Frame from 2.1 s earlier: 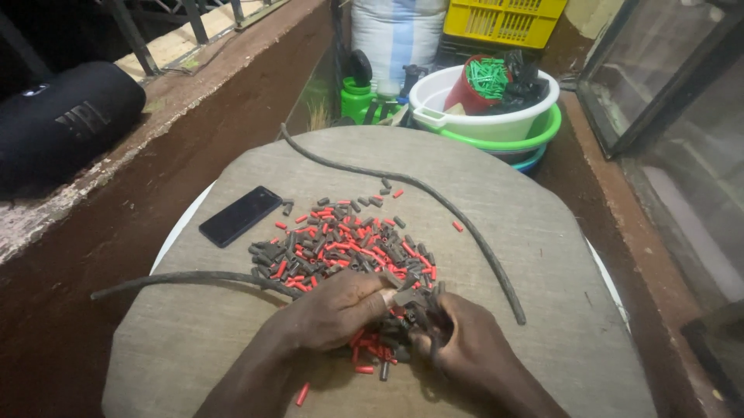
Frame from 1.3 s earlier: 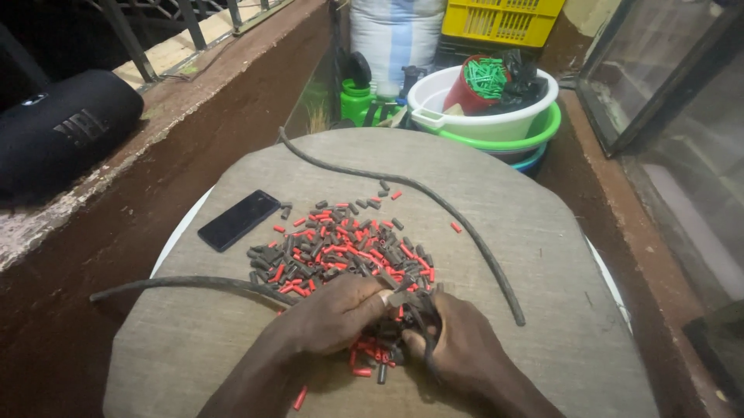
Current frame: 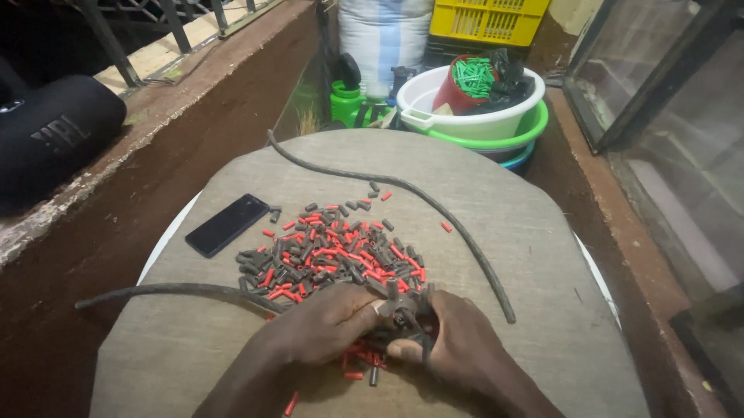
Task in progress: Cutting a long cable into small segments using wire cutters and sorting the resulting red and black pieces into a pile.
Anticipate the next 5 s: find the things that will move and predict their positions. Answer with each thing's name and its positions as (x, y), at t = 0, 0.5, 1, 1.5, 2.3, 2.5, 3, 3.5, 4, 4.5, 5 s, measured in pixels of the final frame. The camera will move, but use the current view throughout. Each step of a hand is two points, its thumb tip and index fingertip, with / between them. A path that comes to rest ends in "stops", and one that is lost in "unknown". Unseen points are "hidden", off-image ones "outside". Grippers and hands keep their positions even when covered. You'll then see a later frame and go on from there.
black cable: (235, 294) (234, 289) (234, 279) (225, 283) (235, 285) (240, 289) (242, 289) (240, 286) (239, 287) (233, 282) (243, 292)
black-handled wire cutters: (414, 319) (420, 303) (422, 296) (392, 286) (391, 290) (400, 295) (396, 294) (399, 292) (404, 286) (412, 277) (410, 293)
left hand: (389, 305)/(370, 330) (371, 299)/(380, 312) (366, 278)/(372, 284) (360, 273)/(346, 292) (365, 274)/(348, 300) (371, 285)/(352, 306) (364, 280)/(345, 305) (365, 287)/(339, 311) (361, 288)/(345, 305) (356, 273)/(360, 271) (372, 285)/(356, 303)
right hand: (393, 346)/(412, 334) (410, 324)/(429, 333) (402, 331)/(428, 306) (370, 337)/(370, 313) (373, 321)/(405, 315) (379, 345)/(390, 322) (388, 314)/(413, 314) (384, 322)/(404, 315) (399, 300)/(422, 312) (392, 312)/(416, 296) (388, 339)/(402, 307)

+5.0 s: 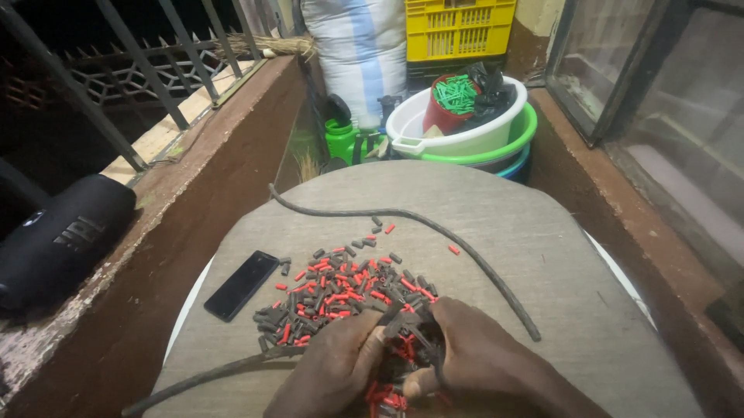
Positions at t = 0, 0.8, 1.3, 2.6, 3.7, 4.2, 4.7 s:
black-handled wire cutters: (423, 332) (412, 327) (418, 336) (414, 335) (428, 313) (422, 324) (423, 339)
left hand: (385, 329)/(374, 349) (372, 323)/(370, 339) (384, 330)/(369, 356) (379, 331)/(366, 354) (372, 325)/(381, 301) (384, 323)/(371, 342) (387, 329)/(374, 348)
right hand: (408, 385)/(418, 347) (402, 354)/(424, 353) (399, 381)/(420, 351) (409, 364)/(429, 352) (404, 350)/(427, 328) (403, 368)/(413, 336) (408, 396)/(411, 375)

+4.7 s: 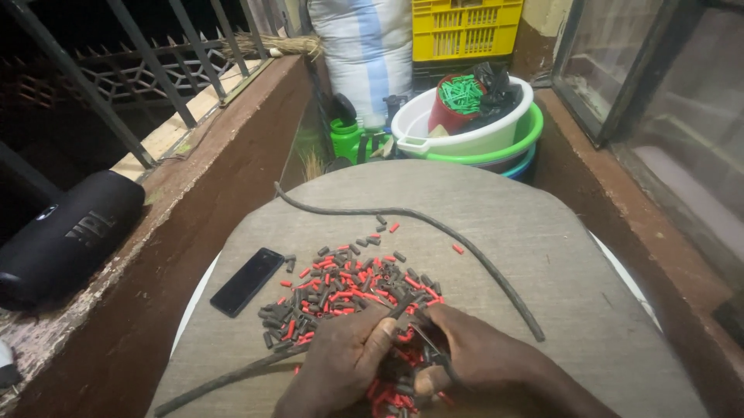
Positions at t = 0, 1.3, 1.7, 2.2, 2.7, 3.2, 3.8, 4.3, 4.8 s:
black cable: (279, 355) (277, 358) (267, 355) (272, 359) (288, 370) (289, 371) (289, 372) (281, 372) (281, 381)
black-handled wire cutters: (425, 333) (415, 334) (420, 307) (421, 313) (428, 324) (431, 322) (422, 323) (418, 324) (418, 329)
left hand: (390, 324)/(377, 343) (378, 320)/(361, 347) (370, 323)/(378, 324) (372, 313)/(374, 315) (387, 321)/(386, 331) (386, 323)/(392, 314) (382, 320)/(379, 333) (378, 319)/(371, 340) (387, 322)/(374, 348)
right hand: (410, 389)/(413, 369) (402, 357)/(424, 348) (400, 333)/(423, 340) (406, 356)/(424, 333) (410, 373)/(417, 351) (413, 376)/(413, 343) (401, 371)/(418, 336) (399, 350)/(430, 345) (399, 373)/(420, 340)

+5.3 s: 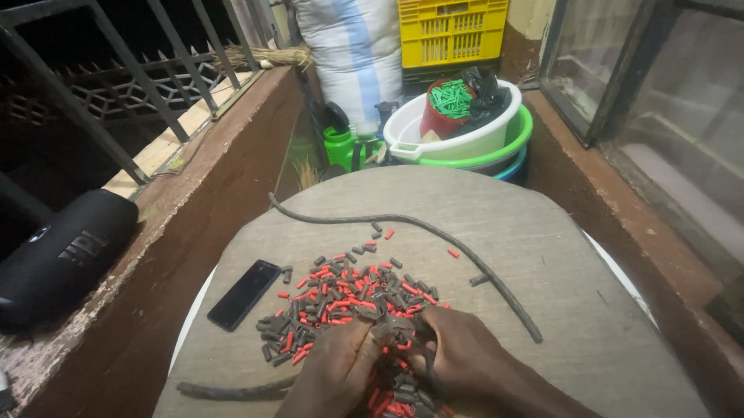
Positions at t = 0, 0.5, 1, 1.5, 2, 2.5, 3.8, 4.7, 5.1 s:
black cable: (282, 384) (283, 390) (284, 385) (278, 379) (274, 387) (274, 397) (283, 387) (286, 386) (280, 388)
black-handled wire cutters: (415, 336) (416, 331) (415, 325) (455, 278) (467, 267) (428, 316) (417, 332) (414, 334) (414, 328)
left hand: (380, 332)/(367, 357) (387, 333)/(377, 356) (378, 335)/(369, 351) (366, 323)/(378, 306) (361, 310)/(370, 292) (367, 317)/(378, 302) (372, 324)/(364, 344) (379, 330)/(373, 343) (381, 332)/(367, 356)
right hand: (396, 348)/(429, 351) (399, 373)/(421, 344) (400, 346)/(433, 349) (428, 293)/(442, 301) (442, 290)/(447, 298) (408, 358)/(421, 330) (400, 360)/(429, 355) (410, 359)/(427, 352) (405, 352)/(434, 350)

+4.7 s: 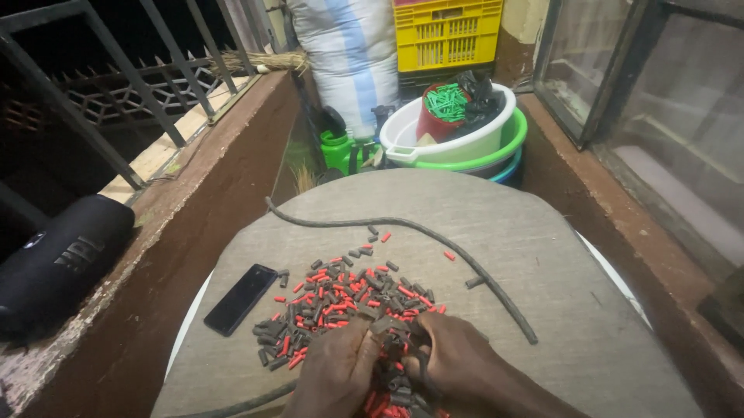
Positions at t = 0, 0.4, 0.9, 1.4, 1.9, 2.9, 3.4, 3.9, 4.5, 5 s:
black cable: (282, 391) (276, 394) (266, 403) (379, 315) (379, 314) (283, 396) (286, 392) (285, 391) (322, 338) (350, 298)
black-handled wire cutters: (410, 338) (410, 331) (422, 315) (420, 330) (411, 334) (409, 335) (410, 336) (410, 328) (499, 246) (473, 264)
left hand: (375, 334)/(369, 347) (378, 336)/(364, 361) (363, 324)/(370, 301) (372, 329)/(377, 338) (374, 331)/(379, 333) (377, 338)/(372, 346) (377, 337)/(366, 347) (381, 335)/(373, 339) (351, 321)/(350, 303) (345, 308)/(356, 296)
right hand: (406, 362)/(423, 355) (401, 355)/(430, 353) (403, 350)/(412, 353) (402, 379)/(413, 343) (393, 381)/(404, 348) (402, 373)/(417, 353) (410, 362)/(424, 356) (418, 357)/(423, 355) (462, 263)/(473, 269) (445, 281)/(452, 285)

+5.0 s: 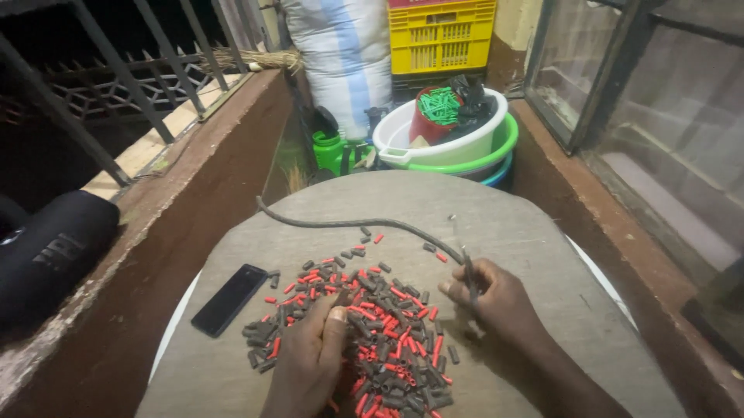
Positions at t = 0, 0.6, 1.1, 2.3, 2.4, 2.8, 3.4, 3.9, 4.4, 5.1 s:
black cable: (343, 298) (357, 300) (378, 317) (375, 319) (373, 316) (373, 315) (371, 319) (358, 324) (358, 317) (371, 317)
black-handled wire cutters: (467, 266) (415, 319) (411, 340) (401, 339) (399, 336) (401, 335) (403, 336) (402, 336) (430, 306) (419, 324)
left hand: (338, 309)/(349, 297) (353, 310)/(376, 307) (371, 331)/(387, 341) (365, 336)/(367, 348) (363, 333)/(363, 346) (363, 333)/(361, 346) (369, 332)/(369, 331) (365, 339)/(366, 337) (354, 328)/(366, 314) (363, 331)/(366, 336)
right hand: (439, 283)/(446, 286) (398, 361)/(401, 331) (397, 391)/(410, 358) (387, 379)/(408, 357) (389, 371)/(413, 356) (391, 363)/(409, 355) (395, 361)/(412, 351) (392, 365)/(417, 360) (406, 328)/(421, 334) (395, 375)/(411, 333)

